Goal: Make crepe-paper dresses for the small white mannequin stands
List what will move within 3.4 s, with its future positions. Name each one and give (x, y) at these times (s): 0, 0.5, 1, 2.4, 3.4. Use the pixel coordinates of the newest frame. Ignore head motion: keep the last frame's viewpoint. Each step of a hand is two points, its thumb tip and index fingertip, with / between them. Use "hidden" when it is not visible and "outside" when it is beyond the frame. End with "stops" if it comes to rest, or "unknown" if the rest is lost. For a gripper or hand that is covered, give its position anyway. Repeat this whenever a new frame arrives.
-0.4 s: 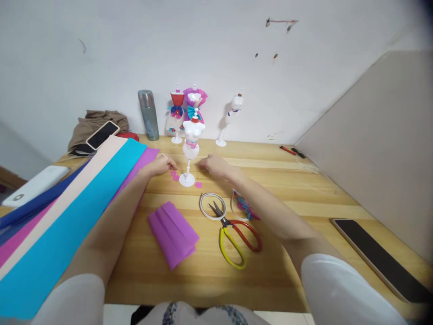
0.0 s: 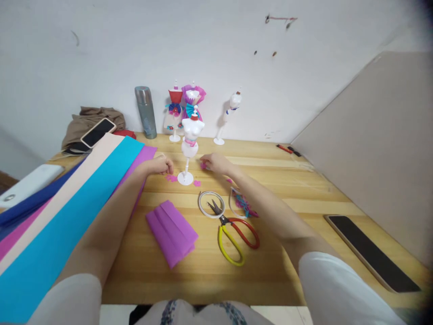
creased purple crepe paper piece: (172, 232) (172, 232) (172, 232) (198, 163) (196, 197)
left hand: (164, 170)/(171, 174) (164, 170)/(169, 173) (165, 170)/(171, 173) (181, 160)/(180, 163) (187, 185)/(186, 182)
right hand: (206, 163)/(200, 161) (205, 170)/(197, 171) (195, 193)/(190, 197) (218, 159)/(221, 165) (207, 175)/(199, 154)

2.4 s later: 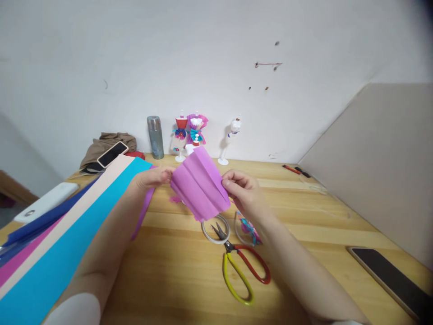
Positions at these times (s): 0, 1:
creased purple crepe paper piece: (200, 184) (199, 218)
left hand: (185, 181)/(184, 184) (190, 206)/(189, 203)
right hand: (218, 182)/(222, 187) (209, 197)/(203, 176)

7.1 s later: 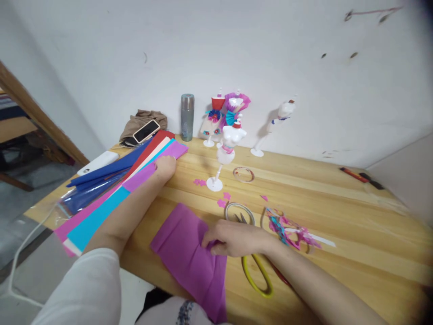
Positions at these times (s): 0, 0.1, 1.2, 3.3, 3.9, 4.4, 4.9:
flat purple crepe paper strip: hidden (151, 165) (152, 177) (165, 166) (165, 166) hidden hidden
red crepe paper sheet: (147, 152) (147, 152) (152, 168) (123, 39) (145, 175) (155, 191) (155, 191)
turquoise crepe paper sheet: (101, 217) (101, 217) (100, 222) (115, 196) (115, 196) (118, 182) (117, 183)
pale peach crepe paper sheet: (139, 166) (139, 166) (139, 166) (139, 166) (139, 166) (167, 146) (167, 147)
magenta crepe paper sheet: (88, 209) (88, 209) (93, 220) (106, 187) (106, 187) (89, 197) (89, 198)

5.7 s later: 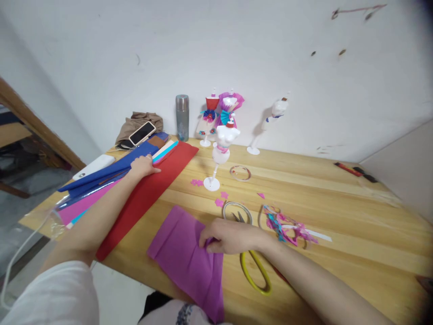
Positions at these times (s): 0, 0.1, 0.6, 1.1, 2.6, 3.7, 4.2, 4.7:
turquoise crepe paper sheet: (112, 189) (112, 189) (115, 204) (115, 201) (130, 173) (88, 225) stops
pale peach crepe paper sheet: (162, 149) (162, 149) (113, 202) (112, 201) hidden (157, 144) stops
magenta crepe paper sheet: (83, 205) (83, 205) (84, 217) (82, 217) hidden hidden hidden hidden
dark blue crepe paper sheet: (108, 171) (108, 171) (108, 171) (108, 171) (114, 178) (105, 199) (111, 203) (111, 203)
brown crepe paper piece: (156, 142) (156, 142) (156, 142) (156, 142) (149, 144) (144, 169) (151, 166) (151, 166)
left hand: (161, 169)/(149, 159) (161, 169)/(149, 160) (169, 172)/(165, 167) (168, 171)/(164, 166) (136, 143)/(138, 148) (137, 163)/(137, 163) (141, 163)/(135, 164) (145, 163)/(139, 165)

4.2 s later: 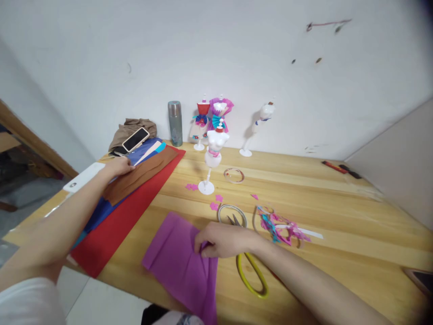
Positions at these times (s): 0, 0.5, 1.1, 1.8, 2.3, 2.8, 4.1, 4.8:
creased purple crepe paper piece: (183, 263) (183, 261) (184, 263) (184, 264) (184, 264) (185, 264) (184, 235) (190, 231)
flat purple crepe paper strip: hidden hidden hidden hidden hidden (150, 169) hidden (116, 174)
red crepe paper sheet: (127, 211) (127, 211) (127, 211) (127, 211) (125, 229) (103, 202) hidden (114, 180)
turquoise crepe paper sheet: (80, 238) (80, 238) (80, 238) (121, 186) (113, 197) (107, 224) hidden (112, 220)
pale peach crepe paper sheet: (149, 151) (149, 151) (149, 151) (133, 170) (129, 174) hidden hidden hidden
magenta crepe paper sheet: hidden hidden hidden (73, 218) (75, 220) hidden hidden (62, 224)
dark blue crepe paper sheet: (100, 212) (100, 212) (100, 212) (117, 216) (164, 169) (129, 164) hidden (135, 182)
brown crepe paper piece: (139, 176) (139, 176) (139, 176) (139, 176) (175, 158) hidden hidden hidden
left hand: (135, 170)/(129, 171) (140, 170)/(133, 172) (147, 181)/(139, 174) (155, 183)/(147, 176) (158, 184)/(153, 168) (137, 164)/(138, 160) unknown
right hand: (205, 256)/(198, 260) (204, 256)/(196, 258) (205, 257)/(198, 261) (205, 256)/(198, 261) (204, 256)/(197, 261) (205, 255)/(196, 260) (195, 223)/(185, 227) (199, 218)/(193, 220)

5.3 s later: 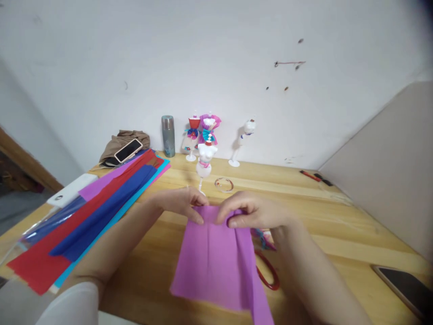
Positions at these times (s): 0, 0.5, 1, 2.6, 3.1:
creased purple crepe paper piece: (216, 260) (208, 200) (204, 188) (209, 180) (206, 175)
left hand: (206, 231)/(207, 223) (195, 184)/(186, 180) (185, 178)/(178, 175) (176, 154)/(177, 157) (179, 155)/(177, 153)
right hand: (225, 227)/(215, 226) (234, 191)/(227, 177) (238, 177)/(243, 177) (254, 162)/(249, 170) (242, 167)/(243, 167)

